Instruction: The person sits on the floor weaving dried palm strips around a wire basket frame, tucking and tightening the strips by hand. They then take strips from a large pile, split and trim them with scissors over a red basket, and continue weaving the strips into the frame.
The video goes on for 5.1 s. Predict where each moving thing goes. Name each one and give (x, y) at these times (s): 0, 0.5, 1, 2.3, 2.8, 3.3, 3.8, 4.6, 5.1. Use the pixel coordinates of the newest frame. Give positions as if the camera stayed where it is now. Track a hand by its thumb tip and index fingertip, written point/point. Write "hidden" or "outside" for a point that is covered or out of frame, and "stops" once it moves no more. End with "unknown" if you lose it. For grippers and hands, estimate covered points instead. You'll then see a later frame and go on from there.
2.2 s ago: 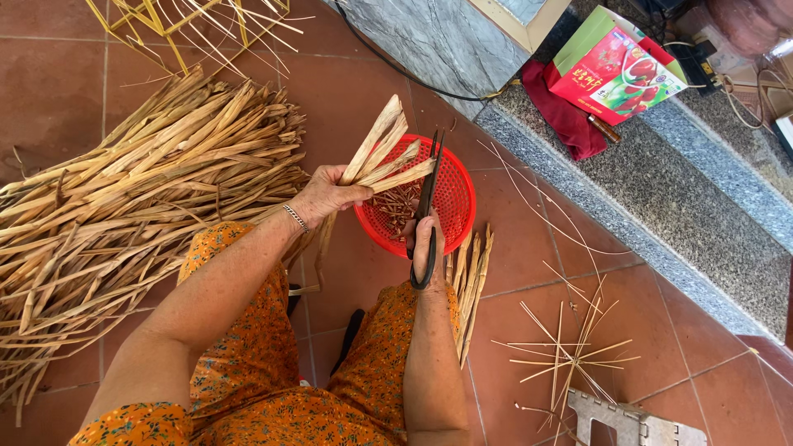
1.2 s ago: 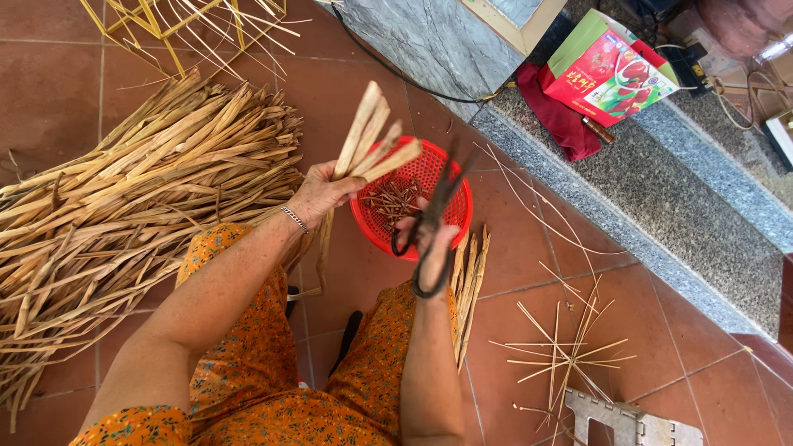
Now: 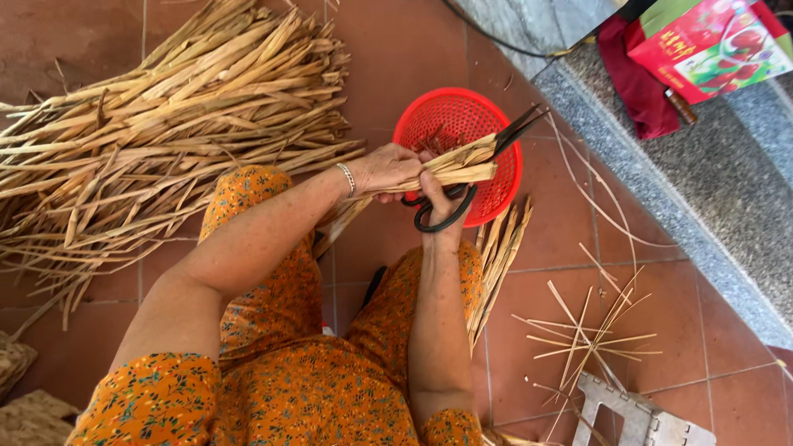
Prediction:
black scissors: (468, 176) (507, 202) (475, 218) (445, 190) (445, 191) (398, 212) (433, 194) (459, 213) (438, 206)
bunch of dried palm strips: (415, 176) (435, 185) (331, 148) (317, 84) (391, 212) (366, 138) (333, 134) (344, 145) (338, 148)
left hand: (424, 166)/(422, 184) (388, 209)/(399, 230) (252, 75)/(274, 83) (340, 78)/(347, 97) (398, 189)/(397, 196) (403, 114)/(413, 117) (377, 121)/(380, 122) (386, 131)/(389, 135) (371, 121)/(391, 135)
right hand: (424, 176)/(435, 161) (485, 182)/(495, 178) (454, 200)/(462, 192) (424, 192)/(432, 180) (400, 198)/(416, 196) (381, 214)/(401, 190) (437, 213)/(428, 183) (472, 225)/(436, 208) (461, 221)/(419, 194)

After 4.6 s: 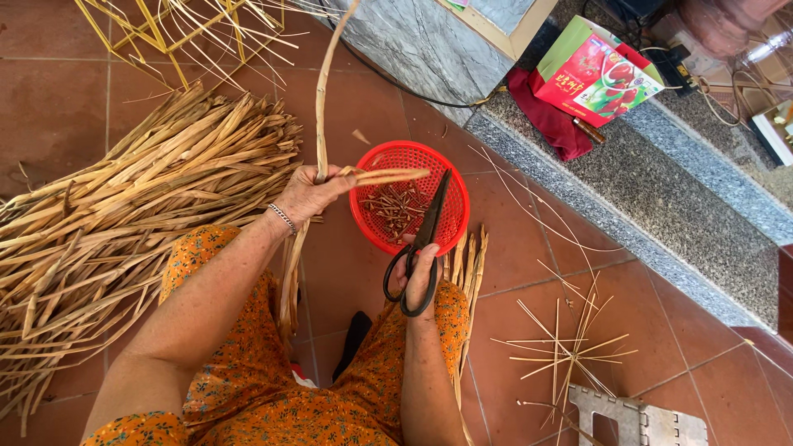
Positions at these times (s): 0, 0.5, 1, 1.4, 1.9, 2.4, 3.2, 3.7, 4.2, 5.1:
black scissors: (425, 238) (406, 235) (416, 235) (416, 237) (452, 229) (466, 216) (444, 225) (568, 240) (564, 397) outside
bunch of dried palm strips: (316, 196) (312, 196) (308, 198) (316, 208) (325, 219) (331, 227) (402, 233) (451, 229) (452, 254) (455, 330)
left hand: (351, 178)/(354, 182) (338, 170)/(356, 180) (334, 187)/(348, 199) (343, 208)/(354, 222) (351, 227)/(355, 240) (353, 241)/(355, 249) (398, 244)/(410, 202) (374, 262)/(378, 248) (422, 208)/(425, 206) (426, 262)/(437, 260)
right hand: (437, 245)/(405, 239) (427, 244)/(388, 229) (435, 252)/(397, 232) (430, 250)/(400, 236) (461, 243)/(441, 221) (471, 225)/(451, 216) (413, 224)/(429, 213) (527, 225)/(546, 227) (542, 374)/(561, 382) (464, 440)/outside

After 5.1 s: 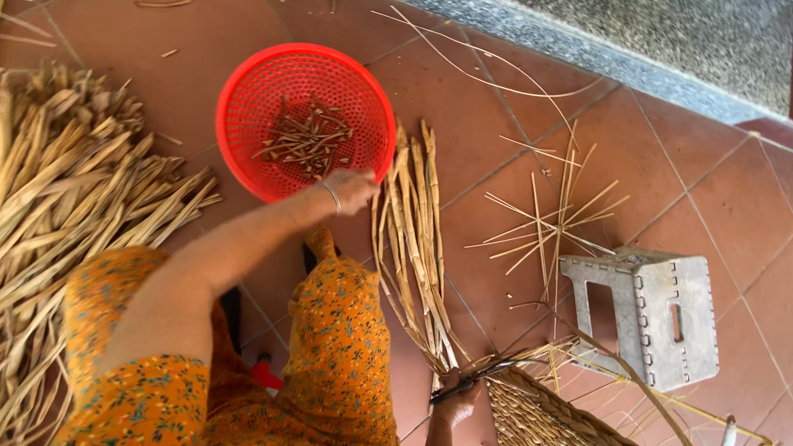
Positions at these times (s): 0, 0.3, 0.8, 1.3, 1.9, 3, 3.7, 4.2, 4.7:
black scissors: (468, 377) (464, 371) (411, 175) (198, 108) (208, 151) (236, 197) (256, 192) (271, 190) (305, 179)
bunch of dried palm strips: hidden hidden hidden (90, 263) (103, 219) (156, 211) (171, 190) (191, 186) (149, 198)
left hand: (358, 203)/(370, 193) (234, 148)/(235, 135) (113, 211)/(117, 215) (140, 206)/(133, 194) (129, 176)/(141, 168) (190, 140)/(209, 141) (203, 116)/(223, 124) (234, 114)/(247, 126) (196, 135)/(190, 132)
right hand: (457, 364)/(476, 365) (453, 353)/(469, 356) (404, 192)/(399, 179) (194, 113)/(194, 115) (203, 147)/(209, 153) (214, 228)/(252, 184) (257, 221)/(261, 179) (255, 218)/(284, 186) (325, 164)/(290, 169)

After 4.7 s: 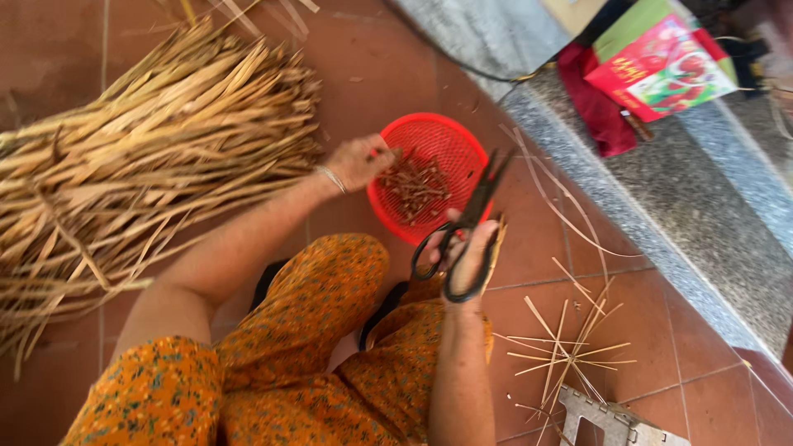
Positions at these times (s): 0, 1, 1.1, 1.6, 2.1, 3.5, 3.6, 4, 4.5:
black scissors: (466, 225) (460, 212) (457, 214) (429, 213) (434, 221) (458, 224) (462, 221) (459, 214) (450, 203)
bunch of dried palm strips: (335, 180) (251, 216) (258, 221) (340, 211) (360, 212) (347, 197) (313, 191) (167, 190) (155, 157)
left hand: (394, 160)/(386, 154) (338, 180)/(339, 175) (348, 167)/(342, 165) (411, 162)/(414, 163) (424, 161)/(426, 171) (416, 163)/(408, 164) (388, 156)/(372, 150) (242, 120)/(223, 100) (221, 85)/(205, 75)
right hand: (495, 225)/(451, 213) (478, 211)/(441, 209) (474, 212)/(439, 209) (434, 224)/(419, 208) (434, 233)/(417, 222) (470, 228)/(440, 220) (480, 224)/(446, 216) (479, 211)/(447, 203) (465, 197)/(438, 194)

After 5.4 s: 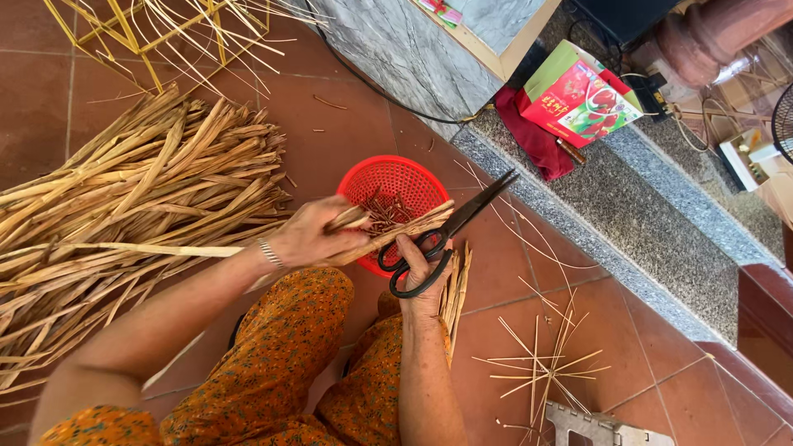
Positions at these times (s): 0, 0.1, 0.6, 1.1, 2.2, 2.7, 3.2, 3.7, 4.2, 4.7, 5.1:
black scissors: (444, 232) (440, 233) (427, 243) (426, 254) (458, 247) (459, 247) (496, 266) (530, 283) (532, 291) (418, 280) (414, 269)
bunch of dried palm strips: (304, 248) (310, 239) (349, 237) (354, 243) (309, 244) (310, 243) (348, 224) (329, 186) (310, 206) (284, 242) (268, 233)
left hand: (363, 245)/(359, 232) (392, 232)/(387, 220) (420, 202)/(427, 195) (424, 209)/(428, 206) (408, 267)/(445, 239) (409, 265)/(446, 228) (393, 247)/(404, 249) (254, 120)/(269, 131) (157, 63)/(172, 67) (329, 137)/(336, 137) (327, 173)/(333, 179)
right hand: (402, 237)/(421, 227) (396, 242)/(419, 226) (419, 248)/(429, 234) (418, 258)/(420, 250) (423, 247)/(450, 232) (421, 249)/(448, 232) (467, 254)/(493, 244) (495, 270)/(525, 264) (503, 283)/(529, 273) (409, 290)/(414, 268) (442, 283)/(402, 252)

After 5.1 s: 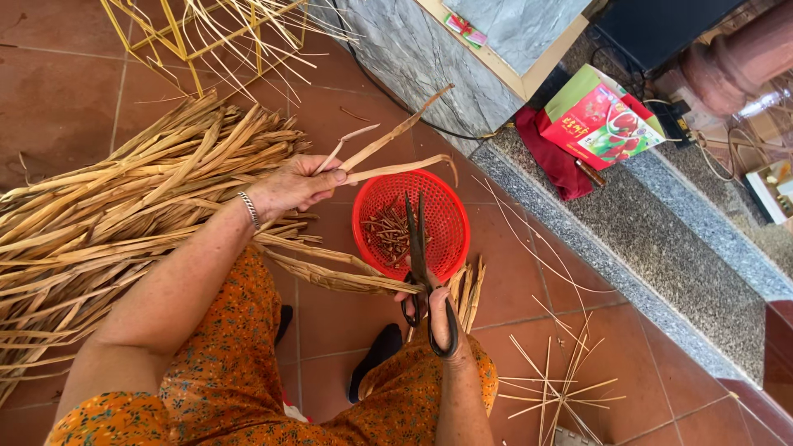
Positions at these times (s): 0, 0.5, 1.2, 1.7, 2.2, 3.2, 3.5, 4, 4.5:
black scissors: (421, 273) (429, 269) (439, 274) (454, 283) (408, 280) (450, 276) (463, 279) (446, 270) (536, 347)
bunch of dried palm strips: (285, 229) (280, 234) (291, 242) (297, 240) (310, 239) (325, 240) (326, 224) (350, 267) (419, 298)
left hand: (344, 176)/(349, 183) (340, 205)/(344, 211) (347, 227)/(353, 233) (360, 220)/(362, 228) (383, 225)/(377, 225) (381, 227)/(381, 227) (379, 211)/(383, 200) (377, 285)/(416, 222) (350, 293)/(363, 280)
right hand: (447, 287)/(410, 257) (444, 284)/(415, 267) (453, 284)/(428, 264) (462, 288)/(439, 277) (403, 293)/(415, 270) (439, 275)/(443, 261) (436, 275)/(462, 262) (397, 264)/(425, 252) (488, 316)/(513, 326)

